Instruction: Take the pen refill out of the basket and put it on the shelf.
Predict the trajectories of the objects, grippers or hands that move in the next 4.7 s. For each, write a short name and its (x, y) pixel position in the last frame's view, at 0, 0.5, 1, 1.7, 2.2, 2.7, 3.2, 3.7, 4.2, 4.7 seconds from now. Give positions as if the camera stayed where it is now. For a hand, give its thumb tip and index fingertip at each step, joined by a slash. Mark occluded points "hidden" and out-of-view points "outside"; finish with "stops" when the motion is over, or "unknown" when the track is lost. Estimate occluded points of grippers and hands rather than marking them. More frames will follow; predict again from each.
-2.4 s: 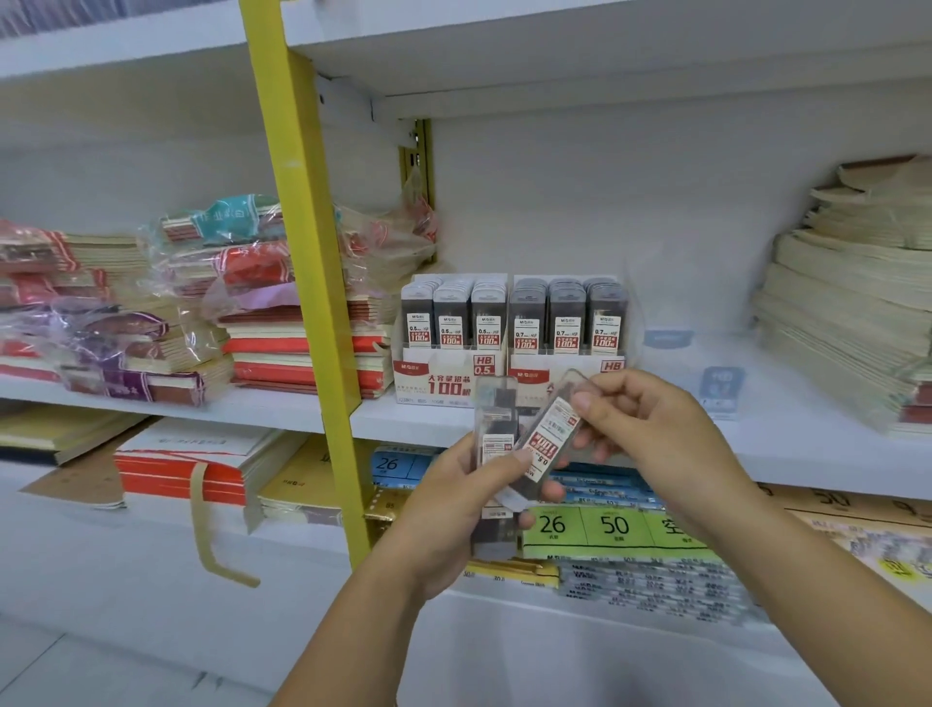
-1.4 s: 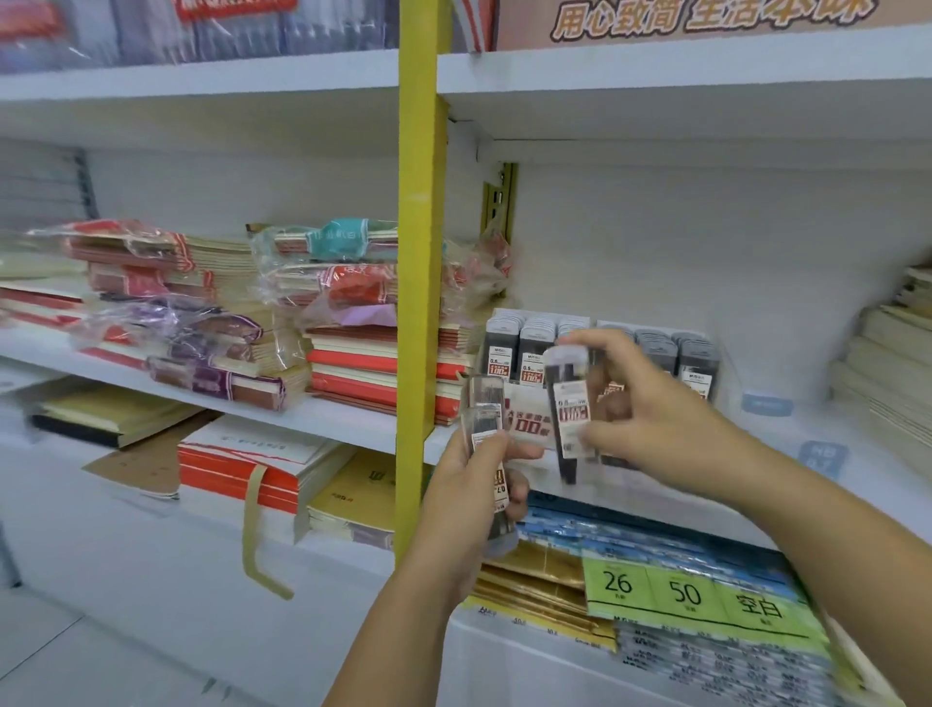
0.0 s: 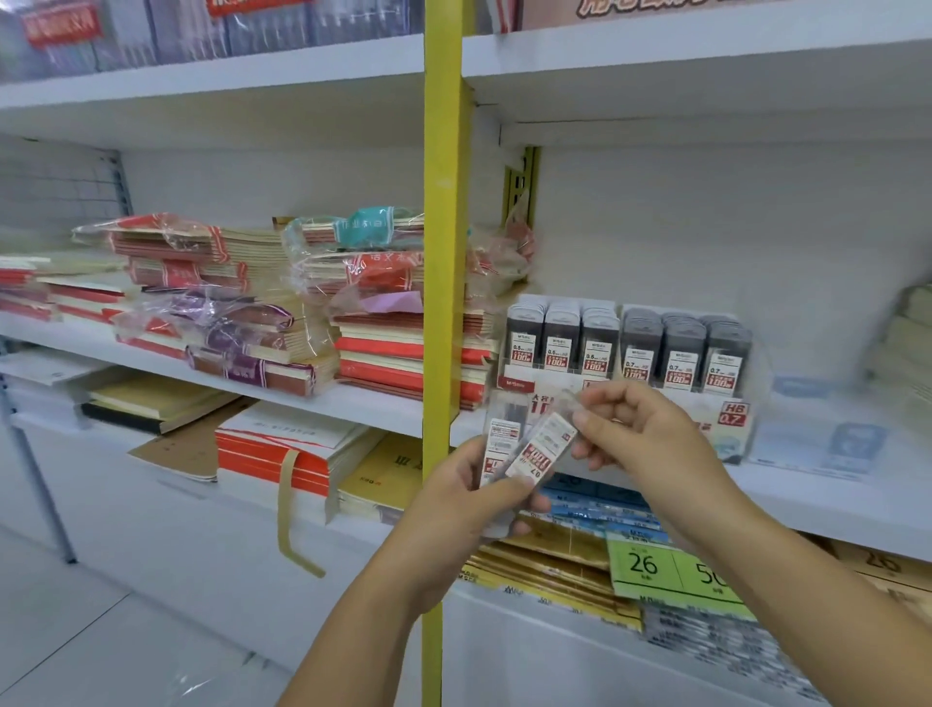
pencil lead refill case: (540, 452) (540, 464) (686, 320) (641, 368) stops
pencil lead refill case: (501, 442) (478, 431) (531, 424) (567, 429) (618, 459) (679, 409) (611, 318) (597, 353) hidden hidden
left hand: (533, 472)/(536, 440) (516, 440)/(517, 431) (538, 417)/(558, 404) (569, 436)/(575, 426) (561, 441)/(558, 425) (601, 420)/(596, 381) (590, 440)/(572, 376) (576, 457)/(568, 399) outside outside
right hand: (569, 413)/(568, 397) (555, 472)/(562, 452) (682, 314)/(707, 256) (655, 342)/(645, 307) (656, 454)/(658, 446) (661, 408)/(672, 324) (608, 306)/(617, 265) (615, 338)/(604, 297) outside outside

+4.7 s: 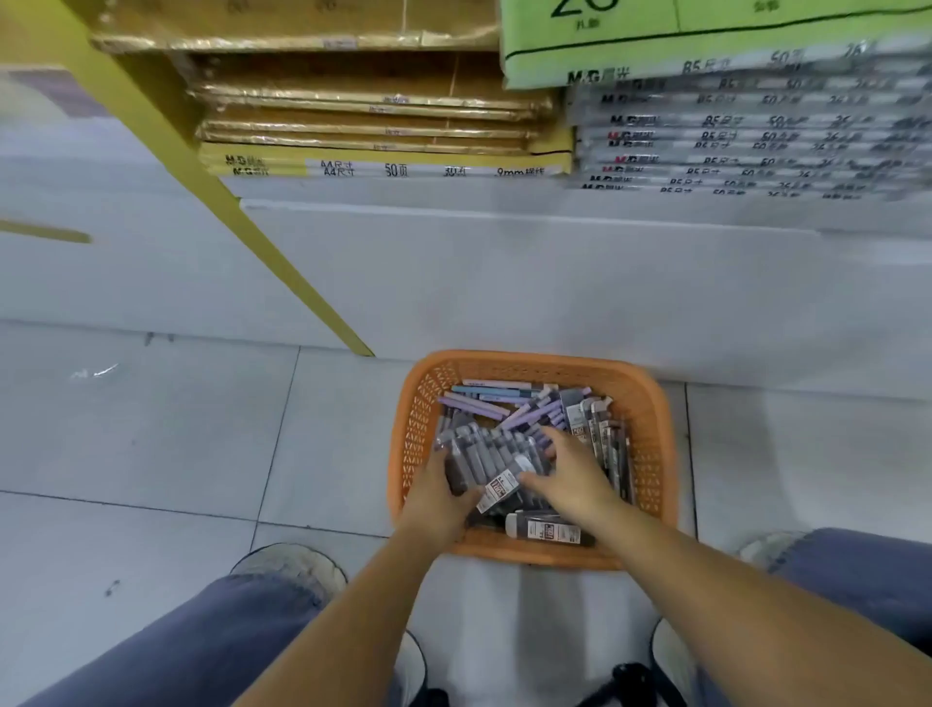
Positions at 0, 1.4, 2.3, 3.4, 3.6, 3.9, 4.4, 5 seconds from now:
pencil lead refill case: (497, 490) (542, 413) hidden hidden hidden hidden hidden hidden
left hand: (482, 489)/(456, 447) (526, 368)/(528, 368) unknown
right hand: (515, 476)/(540, 430) (573, 390)/(554, 342) unknown

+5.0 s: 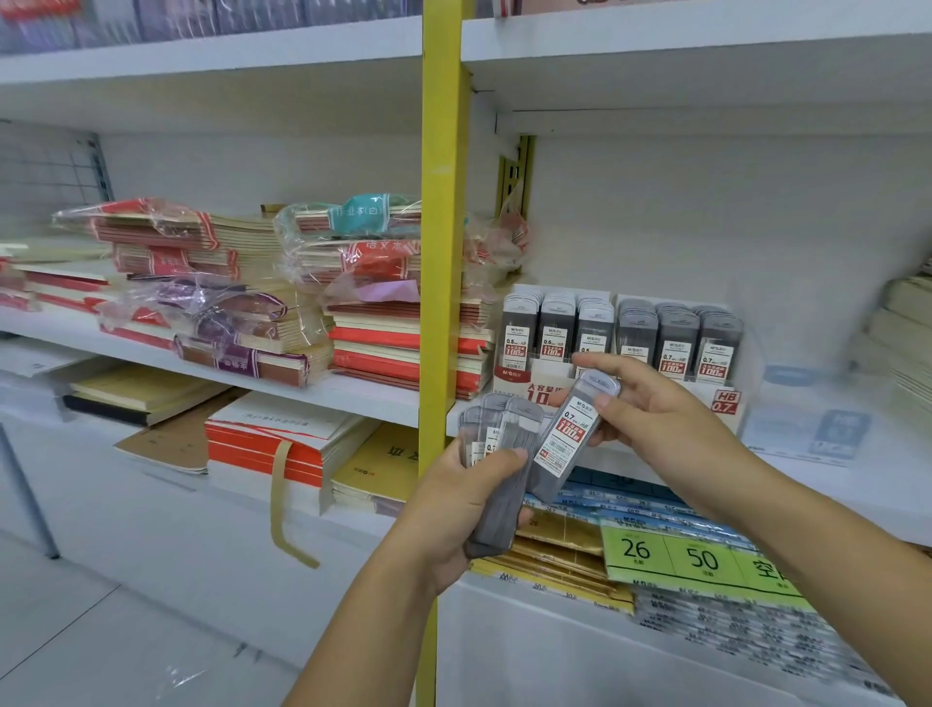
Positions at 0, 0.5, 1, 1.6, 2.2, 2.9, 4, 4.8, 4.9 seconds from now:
pencil lead refill case: (569, 434) (628, 361) (679, 327) (643, 352) (643, 352) hidden hidden hidden hidden
pencil lead refill case: (508, 478) (513, 460) (558, 450) (578, 463) (642, 460) (675, 319) (646, 357) hidden hidden
pencil lead refill case: hidden hidden hidden (561, 425) (561, 485) (548, 467) (635, 457) (651, 338) (641, 356)
pencil lead refill case: hidden hidden hidden hidden hidden hidden (585, 504) (542, 473) (541, 472)
left hand: (525, 451)/(518, 431) (526, 433)/(521, 414) (573, 423)/(568, 406) (600, 439)/(598, 422) (624, 497)/(603, 467) (573, 437)/(573, 433) (634, 480)/(628, 455) (567, 437)/(581, 434) (571, 447)/(578, 427)
right hand: (587, 387)/(566, 357) (653, 328)/(651, 292) (694, 299)/(710, 273) (637, 390)/(621, 368) (669, 420)/(657, 396) (693, 290)/(695, 258) (665, 418)/(660, 400) (662, 307)/(668, 274) (651, 332)/(649, 305)

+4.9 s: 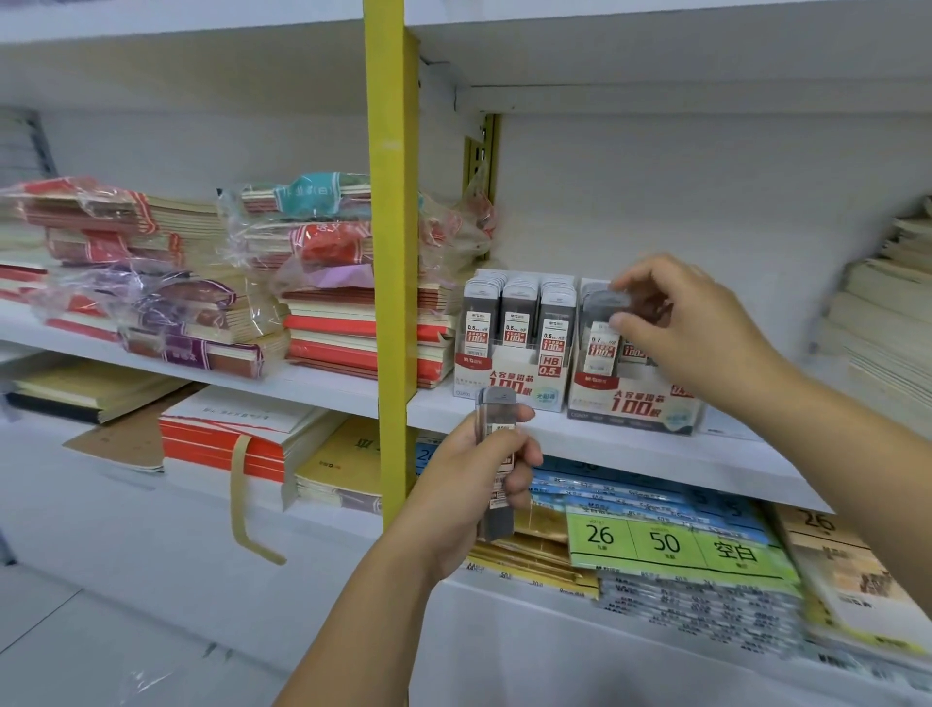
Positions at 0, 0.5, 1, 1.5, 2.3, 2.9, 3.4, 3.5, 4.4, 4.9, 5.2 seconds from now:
pencil lead refill case: (498, 461) (557, 480) (591, 450) (664, 313) (641, 343) (649, 346) (649, 346) hidden hidden hidden hidden
pencil lead refill case: hidden (520, 465) (529, 480) (527, 461) (534, 466) (595, 438) (684, 290) (661, 314) (633, 342) stops
left hand: (529, 434)/(538, 413) (577, 451)/(584, 442) (593, 464)/(580, 438) (550, 423)/(556, 418) (558, 441)/(572, 433) (572, 464)/(582, 460) (596, 446)/(580, 380) (601, 457)/(587, 383) outside/(517, 699) outside outside
right hand: (610, 316)/(608, 288) (579, 417)/(560, 394) (618, 401)/(611, 385) (667, 272)/(655, 256) (659, 313)/(655, 281) (634, 388)/(633, 377) (717, 261)/(721, 227) (676, 285)/(674, 257) (658, 701)/(649, 653) outside outside

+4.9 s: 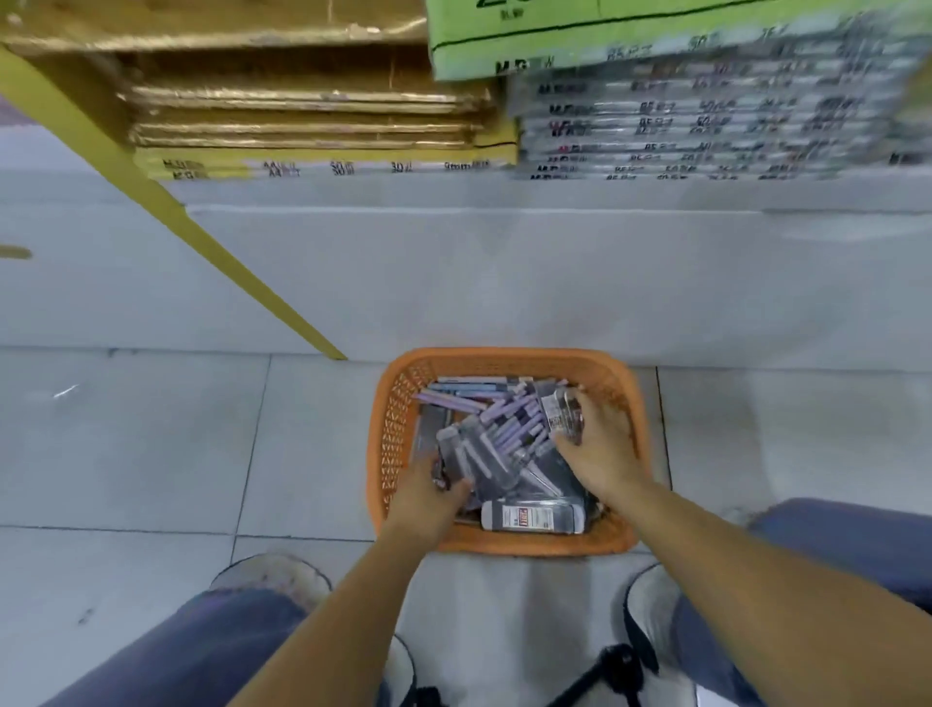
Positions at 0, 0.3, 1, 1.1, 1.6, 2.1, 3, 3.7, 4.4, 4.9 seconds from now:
pencil lead refill case: (562, 414) (550, 409) (552, 412) (546, 400) (566, 254) outside hidden hidden hidden hidden
pencil lead refill case: hidden hidden hidden hidden (509, 294) outside outside outside hidden hidden
pencil lead refill case: hidden hidden (441, 444) (440, 422) (427, 336) hidden hidden hidden hidden hidden
pencil lead refill case: hidden hidden (420, 436) (420, 416) hidden hidden hidden hidden hidden hidden
left hand: (473, 480)/(457, 462) (487, 454)/(445, 444) (445, 456)/(446, 432) (456, 452)/(459, 420) (524, 313)/(528, 238) outside unknown
right hand: (551, 431)/(567, 390) (535, 420)/(565, 379) (542, 390)/(537, 371) (534, 370)/(536, 348) (552, 180)/(540, 106) unknown

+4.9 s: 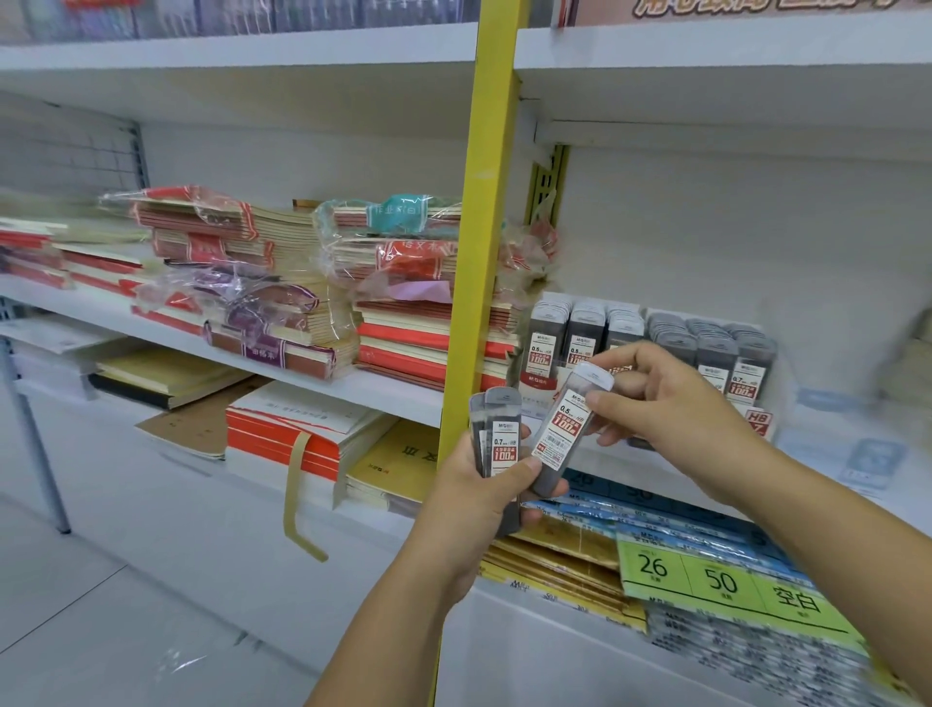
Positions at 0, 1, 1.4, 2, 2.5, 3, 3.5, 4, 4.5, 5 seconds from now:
pencil lead refill case: (565, 429) (582, 340) (582, 344) (582, 344) (582, 344) (582, 344) (582, 344) (582, 344) hidden hidden
pencil lead refill case: (504, 453) (496, 443) (548, 445) (775, 329) (713, 382) (727, 386) (727, 386) (727, 386) hidden hidden
pencil lead refill case: (479, 433) (473, 430) (514, 445) (562, 450) (614, 463) (643, 486) (765, 342) (770, 379) hidden hidden
left hand: (536, 454)/(524, 426) (522, 439)/(518, 420) (565, 458)/(560, 437) (575, 435)/(586, 424) (627, 453)/(643, 443) (655, 476)/(672, 472) (667, 472)/(660, 410) (638, 531)/(647, 482) outside outside
right hand: (582, 393)/(583, 372) (562, 345)/(551, 320) (563, 403)/(559, 390) (802, 283)/(808, 262) (724, 368)/(722, 330) (663, 441)/(650, 413) (799, 305)/(800, 274) (786, 388)/(766, 348) outside outside

